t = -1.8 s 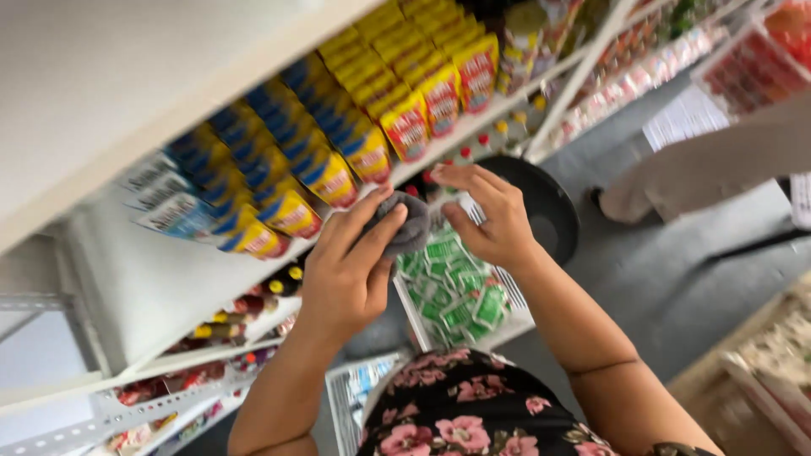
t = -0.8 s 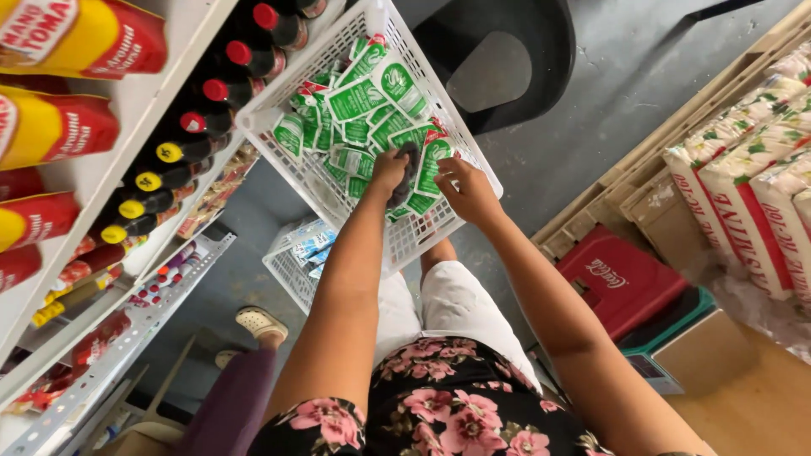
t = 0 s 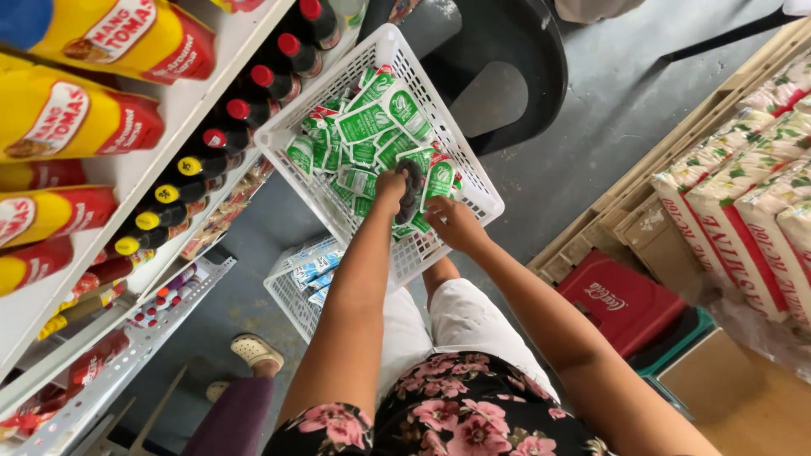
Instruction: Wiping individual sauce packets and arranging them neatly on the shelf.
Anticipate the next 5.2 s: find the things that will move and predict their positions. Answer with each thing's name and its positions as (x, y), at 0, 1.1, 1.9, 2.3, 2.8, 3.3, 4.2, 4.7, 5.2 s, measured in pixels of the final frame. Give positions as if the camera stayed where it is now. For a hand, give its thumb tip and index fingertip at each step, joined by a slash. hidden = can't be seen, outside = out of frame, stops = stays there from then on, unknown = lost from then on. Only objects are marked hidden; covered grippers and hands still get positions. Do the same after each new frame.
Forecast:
gray cleaning cloth: (409, 190) (229, 306) (104, 292) (239, 308) (160, 331) (257, 342) hidden hidden hidden
green Silver Swan pouch: hidden (182, 225) (225, 276) (258, 255) (306, 233) (258, 252) hidden hidden hidden
left hand: (407, 166)/(406, 173) (260, 304)/(202, 300) (179, 301)/(80, 276) (253, 321)/(233, 304) (228, 350)/(141, 316) (282, 362)/(295, 364) unknown
right hand: (427, 215)/(427, 203) (328, 171)/(246, 159) (277, 193)/(205, 177) (335, 120)/(255, 93) (253, 112)/(194, 102) (267, 68)/(224, 202) unknown

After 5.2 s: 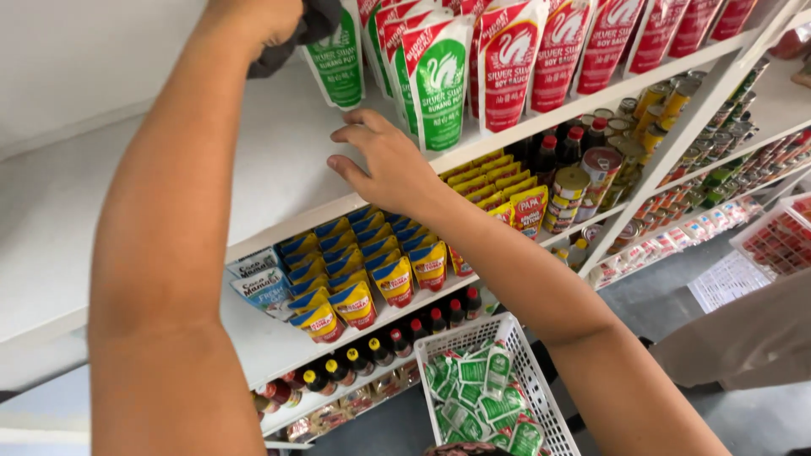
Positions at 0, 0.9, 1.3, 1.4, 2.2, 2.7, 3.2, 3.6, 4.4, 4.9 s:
gray cleaning cloth: (302, 32) (307, 28) (336, 82) (348, 102) (466, 373) (498, 380) (511, 366) (506, 322) (487, 272) (449, 295)
green Silver Swan pouch: hidden hidden hidden hidden hidden hidden (515, 335) (518, 299) (496, 252) (529, 274)
left hand: (293, 11)/(298, 7) (306, 10)/outside unknown
right hand: (334, 164)/(338, 138) (323, 152)/(336, 118) (362, 193)/(365, 173) (401, 227)/(407, 209) (526, 356)/(526, 358) (533, 391)/(531, 395) (541, 357)/(534, 358) (548, 294)/(519, 284) (526, 255)/(503, 238) (536, 242)/(508, 238)

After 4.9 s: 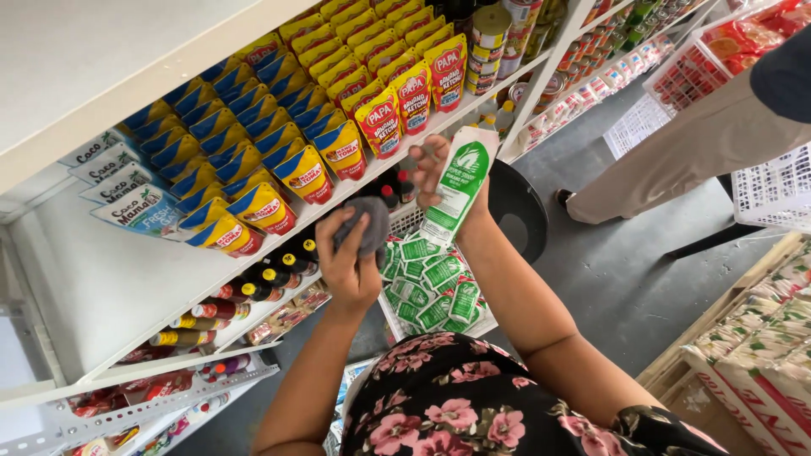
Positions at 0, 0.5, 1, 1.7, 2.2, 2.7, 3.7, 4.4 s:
gray cleaning cloth: (365, 228) (443, 186) (384, 250) (290, 151) outside outside outside (344, 91)
green Silver Swan pouch: (459, 184) (453, 216) (415, 196) (341, 168) outside outside outside outside
left hand: (372, 243)/(375, 218) (447, 217)/(459, 178) (380, 276)/(392, 245) (274, 154)/(279, 133) unknown
right hand: (465, 142)/(430, 142) (445, 153)/(375, 139) (442, 139)/(409, 174) (364, 105)/(327, 117) outside (177, 26)/outside (129, 1)/outside (406, 131)/(404, 122)

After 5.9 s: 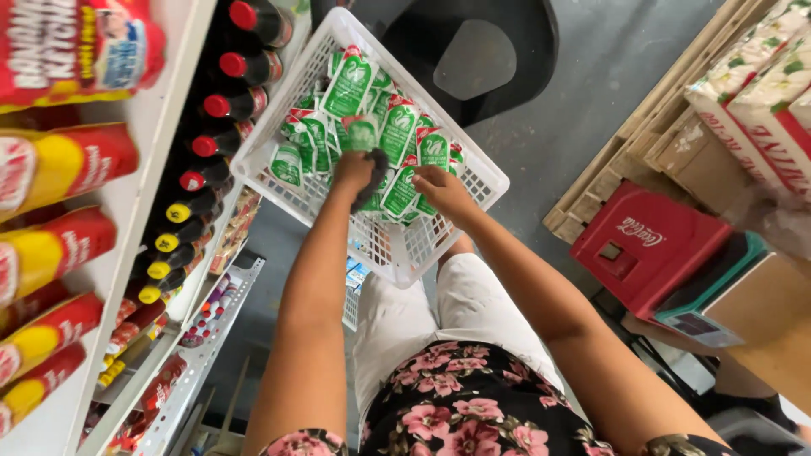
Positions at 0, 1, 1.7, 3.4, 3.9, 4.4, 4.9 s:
gray cleaning cloth: (373, 175) (248, 295) (182, 371) hidden hidden hidden hidden
green Silver Swan pouch: (360, 137) (326, 248) (316, 356) hidden hidden hidden hidden
left hand: (373, 158)/(370, 160) (284, 296)/(226, 284) (172, 394)/(164, 348) unknown
right hand: (413, 178)/(413, 171) (297, 210)/(240, 178) (324, 205)/(207, 337) unknown

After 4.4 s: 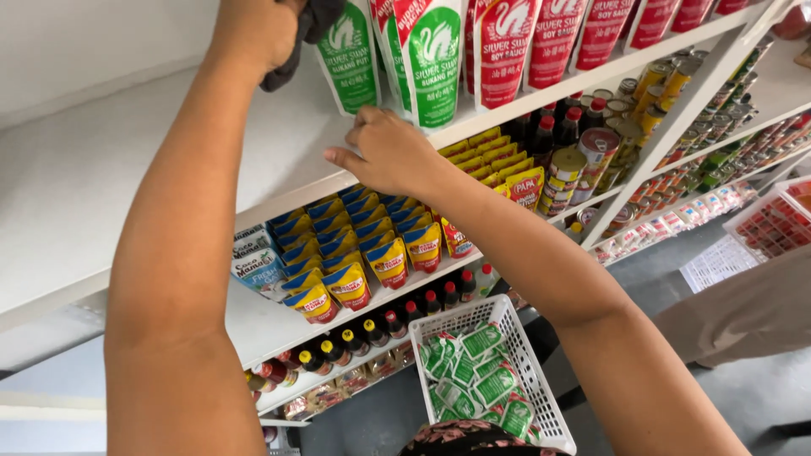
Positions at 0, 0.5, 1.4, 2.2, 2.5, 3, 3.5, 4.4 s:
gray cleaning cloth: (304, 32) (310, 20) (446, 244) (479, 379) (503, 392) (515, 391) (477, 310) (445, 297)
green Silver Swan pouch: hidden hidden hidden hidden hidden (522, 356) (505, 293) (498, 264)
left hand: outside outside (436, 256)/(449, 236) (486, 373)/(488, 367) (510, 383)/(509, 380) (517, 383)/(520, 381) (473, 324)/(479, 307) (441, 312)/(453, 299)
right hand: (329, 156)/(352, 147) (323, 148)/(358, 155) (471, 260)/(472, 251) (530, 363)/(531, 366) (532, 384)/(530, 387) (555, 370)/(537, 383) (533, 275)/(493, 274) (528, 226)/(503, 239)

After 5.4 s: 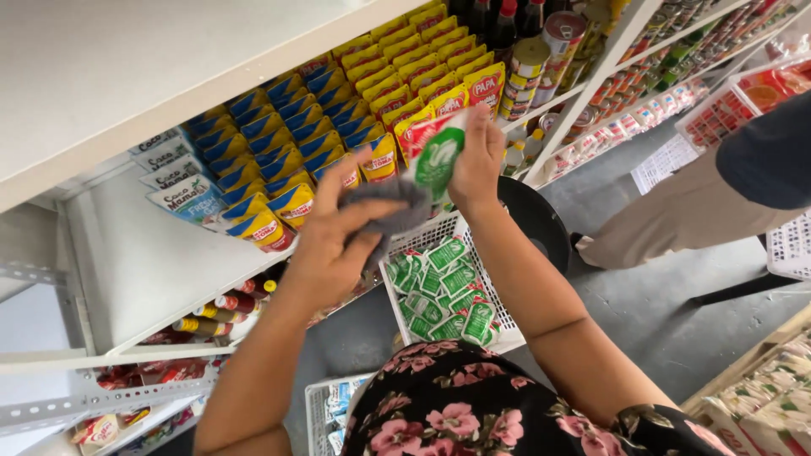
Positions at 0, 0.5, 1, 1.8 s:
gray cleaning cloth: (387, 209) (282, 34) outside outside
green Silver Swan pouch: (437, 158) (357, 31) outside outside
left hand: (375, 229)/(399, 205) outside unknown

